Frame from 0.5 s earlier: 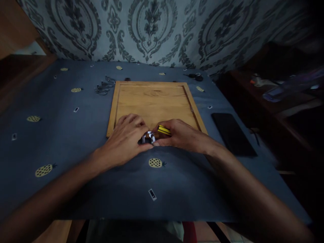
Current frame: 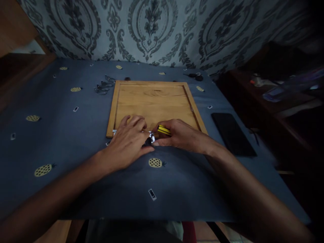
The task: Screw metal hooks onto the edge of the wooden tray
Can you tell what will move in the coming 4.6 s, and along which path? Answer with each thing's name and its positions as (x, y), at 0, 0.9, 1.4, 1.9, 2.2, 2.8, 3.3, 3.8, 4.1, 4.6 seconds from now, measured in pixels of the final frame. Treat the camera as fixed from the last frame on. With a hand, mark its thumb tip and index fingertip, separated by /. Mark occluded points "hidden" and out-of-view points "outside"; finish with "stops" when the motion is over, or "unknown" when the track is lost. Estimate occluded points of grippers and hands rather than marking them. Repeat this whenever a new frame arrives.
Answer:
yellow and black screwdriver: (164, 130) (176, 112) (170, 116) (167, 118) (163, 113) (163, 115) (163, 115) (164, 115) (164, 115) (170, 112)
right hand: (154, 143)/(156, 139) (180, 99)/(173, 105) (171, 105)/(170, 115) (161, 110)/(167, 115) (158, 116)/(156, 111) (153, 121)/(161, 118) (152, 122)/(163, 119) (152, 121)/(156, 115) (153, 122)/(158, 120) (162, 113)/(162, 111)

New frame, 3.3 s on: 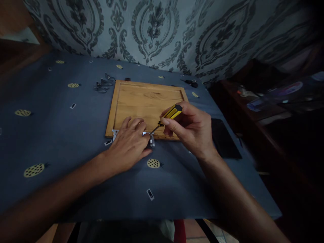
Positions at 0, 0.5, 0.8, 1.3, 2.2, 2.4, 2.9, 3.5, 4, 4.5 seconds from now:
yellow and black screwdriver: (168, 117) (168, 117) (168, 117) (174, 115) (153, 126) (157, 125) (158, 125) (137, 93) (156, 75) (185, 64)
left hand: (150, 148)/(147, 139) (150, 149)/(148, 138) (149, 149)/(148, 139) (152, 151)/(148, 138) (152, 138)/(150, 136) (152, 138)/(149, 139) (151, 138)/(148, 140) (145, 119)/(147, 119) (152, 102)/(158, 89) (189, 79)/(186, 79)
right hand: (157, 123)/(167, 121) (157, 123)/(160, 116) (157, 123)/(161, 122) (167, 116)/(166, 113) (152, 131)/(151, 132) (161, 130)/(155, 124) (161, 136)/(154, 122) (161, 138)/(157, 117) (160, 137)/(156, 120) (161, 137)/(156, 119)

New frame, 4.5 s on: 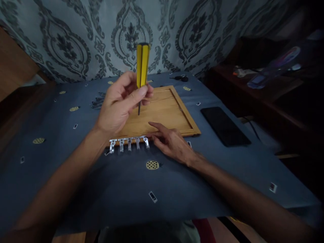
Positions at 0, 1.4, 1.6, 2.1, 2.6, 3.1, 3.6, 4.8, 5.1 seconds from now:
yellow and black screwdriver: (142, 76) (144, 112) (143, 113) (142, 113) (143, 114) (144, 115) (144, 114) (142, 116) (142, 116)
left hand: (150, 85)/(148, 86) (146, 116)/(151, 100) (145, 117)/(149, 103) (148, 106)/(147, 104) (147, 108)/(150, 100) (149, 109)/(152, 103) (149, 110)/(151, 102) (147, 113)/(147, 111) (146, 114)/(147, 112)

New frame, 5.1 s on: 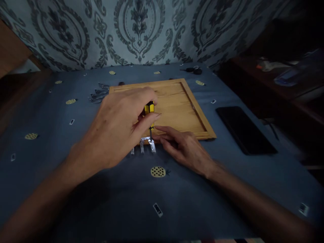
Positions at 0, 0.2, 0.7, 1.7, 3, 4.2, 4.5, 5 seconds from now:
yellow and black screwdriver: (150, 117) (151, 118) (153, 119) (155, 119) (154, 116) (155, 119) (155, 119) (157, 120)
left hand: (156, 114)/(157, 113) (156, 117)/(157, 118) (157, 114)/(163, 105) (157, 110)/(154, 98) (155, 107)/(153, 95) (158, 113)/(152, 105) (159, 113)/(154, 104) (159, 114)/(158, 103)

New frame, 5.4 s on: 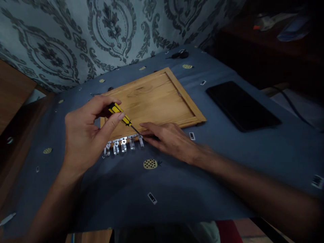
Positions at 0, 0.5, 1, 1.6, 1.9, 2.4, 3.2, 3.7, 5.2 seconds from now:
yellow and black screwdriver: (124, 119) (121, 119) (122, 119) (123, 119) (124, 120) (124, 120) (122, 120) (123, 120) (106, 122)
left hand: (123, 114)/(122, 104) (122, 114)/(118, 107) (123, 113)/(121, 108) (125, 114)/(121, 107) (125, 116)/(124, 107) (123, 115)/(124, 105) (121, 115)/(121, 103) (123, 117)/(124, 105) (111, 124)/(117, 110)

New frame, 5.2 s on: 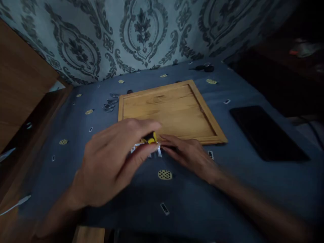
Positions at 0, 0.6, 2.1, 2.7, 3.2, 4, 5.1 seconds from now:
yellow and black screwdriver: (150, 139) (157, 133) stops
left hand: (156, 143)/(162, 129) (156, 134)/(167, 125) (158, 132)/(164, 121) (159, 130)/(164, 120) (159, 131)/(166, 124) (158, 132)/(160, 123) (159, 134)/(162, 122)

